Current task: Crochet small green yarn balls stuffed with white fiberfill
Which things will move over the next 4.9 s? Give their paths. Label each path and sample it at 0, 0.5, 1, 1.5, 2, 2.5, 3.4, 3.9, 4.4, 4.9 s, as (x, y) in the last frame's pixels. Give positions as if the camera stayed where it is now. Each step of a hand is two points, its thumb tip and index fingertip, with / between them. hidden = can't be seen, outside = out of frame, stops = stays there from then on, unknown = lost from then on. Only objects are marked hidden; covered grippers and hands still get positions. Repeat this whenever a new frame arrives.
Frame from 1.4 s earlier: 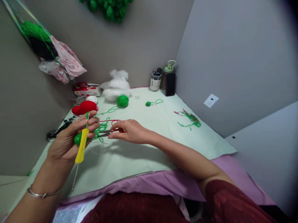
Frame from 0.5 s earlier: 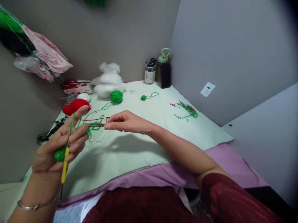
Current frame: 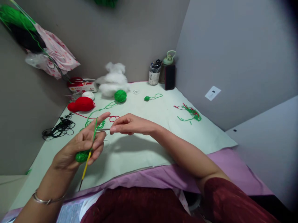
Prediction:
yellow-handled crochet hook: (87, 164) (88, 167) (99, 153) (124, 118) (129, 108) (129, 109) (135, 105) (140, 103) stops
orange thread snips: (108, 129) (104, 133) (117, 125) (132, 109) stops
small green crocheted ball: (82, 157) (84, 159) (93, 147) (119, 118) (115, 124) (117, 124) (121, 125) (125, 118) (122, 119) (119, 118)
loose green yarn: (95, 123) (88, 127) stops
left hand: (93, 144)/(107, 113) (97, 148)/(110, 115) (107, 132)/(111, 113) (125, 107)/(122, 104) (125, 115)/(123, 111) (128, 119)/(128, 121) (126, 117)/(127, 123) (125, 120)/(126, 113) (124, 115)/(126, 118) (120, 112)/(123, 118)
right hand: (108, 131)/(112, 135) (110, 131)/(112, 137) (121, 128)/(125, 130) (118, 122)/(121, 128) (130, 108)/(132, 114) (127, 114)/(127, 114) (129, 109)/(129, 113) (133, 106)/(134, 109) (133, 107)/(133, 109) (132, 108)/(133, 109)

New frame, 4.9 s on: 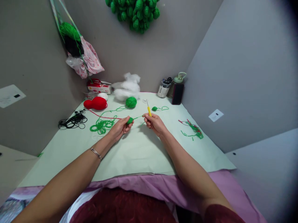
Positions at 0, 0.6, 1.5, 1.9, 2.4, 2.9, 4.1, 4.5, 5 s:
yellow-handled crochet hook: (149, 111) (150, 112) (150, 112) (148, 112) (148, 113) (151, 111) (142, 121) (158, 107) (175, 107)
small green crocheted ball: (130, 121) (131, 120) (134, 123) (132, 124) (132, 124) (135, 124) (155, 113) stops
loose green yarn: (102, 126) (102, 126) (102, 126) (102, 126) (102, 126) (102, 126) (102, 126) (110, 127) (115, 129)
left hand: (132, 116)/(134, 122) (132, 119)/(135, 118) (135, 125)/(136, 121) (134, 124)/(135, 123) (134, 123)/(136, 123) (136, 122)/(139, 121) (131, 115)/(139, 120) (140, 126)/(140, 130) (124, 123)/(120, 120)
right hand: (144, 115)/(143, 116) (144, 114)/(144, 116) (144, 114)/(144, 117) (143, 115)/(143, 118) (143, 116)/(142, 118) (147, 113)/(147, 116) (140, 123)/(140, 122) (155, 108)/(157, 112) (168, 103)/(171, 108)

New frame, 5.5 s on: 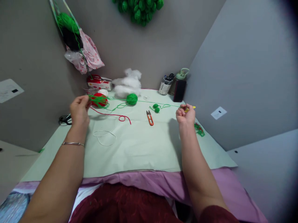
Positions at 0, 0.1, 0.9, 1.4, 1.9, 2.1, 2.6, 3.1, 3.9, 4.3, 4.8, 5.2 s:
yellow-handled crochet hook: (191, 108) (193, 109) (154, 107) (146, 113) (143, 116) (145, 114) (148, 111) stops
loose green yarn: (99, 100) (87, 101) (142, 111) (138, 115) (138, 121) (138, 117) (140, 117) (140, 116) (141, 115) (140, 116) stops
left hand: (91, 95)/(92, 95) (81, 93)/(84, 93) (144, 112)/(147, 113) (139, 113)/(139, 114) (140, 114)/(140, 116) (137, 111)/(138, 112) (139, 113)/(140, 114) (139, 112)/(142, 114) (143, 117)/(142, 118) (143, 118)/(141, 119) (144, 118)/(143, 121) (146, 119)/(143, 121)
right hand: (185, 100)/(187, 106) (188, 100)/(189, 107) (147, 112)/(145, 111) (140, 118)/(140, 119) (137, 122)/(140, 124) (139, 118)/(140, 119) (143, 115)/(142, 116) (139, 117)/(141, 119) (141, 112)/(143, 115) (140, 114)/(142, 116) stops

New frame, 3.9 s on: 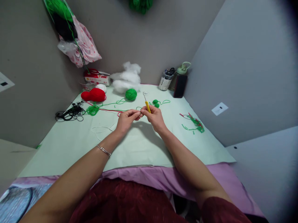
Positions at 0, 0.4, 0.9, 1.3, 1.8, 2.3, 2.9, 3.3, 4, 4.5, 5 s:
yellow-handled crochet hook: (148, 107) (147, 108) (147, 107) (147, 108) (163, 104) (161, 124) (156, 131) (152, 128) (150, 132) (145, 144) (166, 135)
loose green yarn: (140, 111) (139, 112) (141, 113) (141, 113) (140, 115) (138, 126) (135, 129) (132, 127) (131, 127) (132, 129) (135, 133)
left hand: (142, 113)/(142, 114) (142, 113)/(141, 115) (143, 113)/(142, 117) (145, 115)/(142, 117) (142, 114)/(139, 116) (139, 126)/(136, 128) (137, 129)/(135, 130) (132, 127)/(131, 128) (130, 126)/(130, 127) (132, 127)/(131, 129) (136, 130)/(133, 133)
right hand: (140, 108)/(142, 111) (139, 110)/(141, 112) (140, 110)/(142, 112) (139, 110)/(141, 112) (162, 99)/(153, 107) (151, 124)/(149, 123) (154, 130)/(150, 128) (167, 126)/(164, 127) (163, 133)/(162, 134) (150, 152)/(146, 151) (156, 141)/(154, 141)

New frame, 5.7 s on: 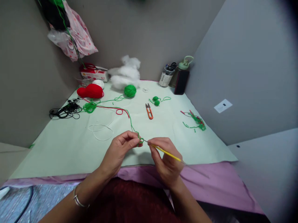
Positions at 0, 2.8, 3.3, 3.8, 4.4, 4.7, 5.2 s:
yellow-handled crochet hook: (168, 154) (162, 137) (161, 137) (163, 134) (174, 139) (172, 143) (170, 141)
loose green yarn: (141, 139) (150, 144) (150, 144) (149, 143) (149, 141) (146, 141) (145, 141)
right hand: (152, 147)/(149, 142) (154, 138)/(154, 137) (153, 139)/(153, 137) (153, 137)/(152, 137) (156, 138)/(156, 138) (154, 140)/(153, 138) (153, 139)/(151, 138)

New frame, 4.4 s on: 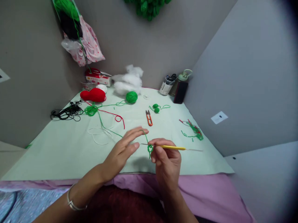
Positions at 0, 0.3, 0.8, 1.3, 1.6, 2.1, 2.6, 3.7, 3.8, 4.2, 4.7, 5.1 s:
yellow-handled crochet hook: (173, 148) (172, 151) (169, 150) (167, 150) (163, 168) (162, 171) (168, 149) (171, 152) (169, 153) (176, 152) (174, 146) (168, 153)
loose green yarn: (150, 148) (147, 148) (146, 148) (143, 146) (143, 143) (144, 144) (144, 147) (144, 147) (143, 146) (142, 143) (143, 145) (145, 147)
left hand: (139, 140)/(149, 134) (150, 153)/(148, 130) (145, 144)/(147, 133) (148, 148)/(142, 126) (147, 146)/(147, 133) (147, 148)/(147, 133) (148, 150)/(146, 132) (147, 147)/(147, 135) (147, 146)/(146, 135) (144, 145)/(146, 137) (144, 146)/(147, 135) (149, 151)/(147, 132)
right hand: (156, 146)/(156, 145) (154, 147)/(153, 145) (153, 146)/(151, 145) (150, 148)/(148, 145) (150, 151)/(147, 146) (150, 151)/(148, 147) (151, 146)/(149, 144) (152, 148)/(150, 145) (150, 150)/(147, 146) (158, 147)/(155, 145) (161, 144)/(158, 143) (153, 147)/(149, 145)

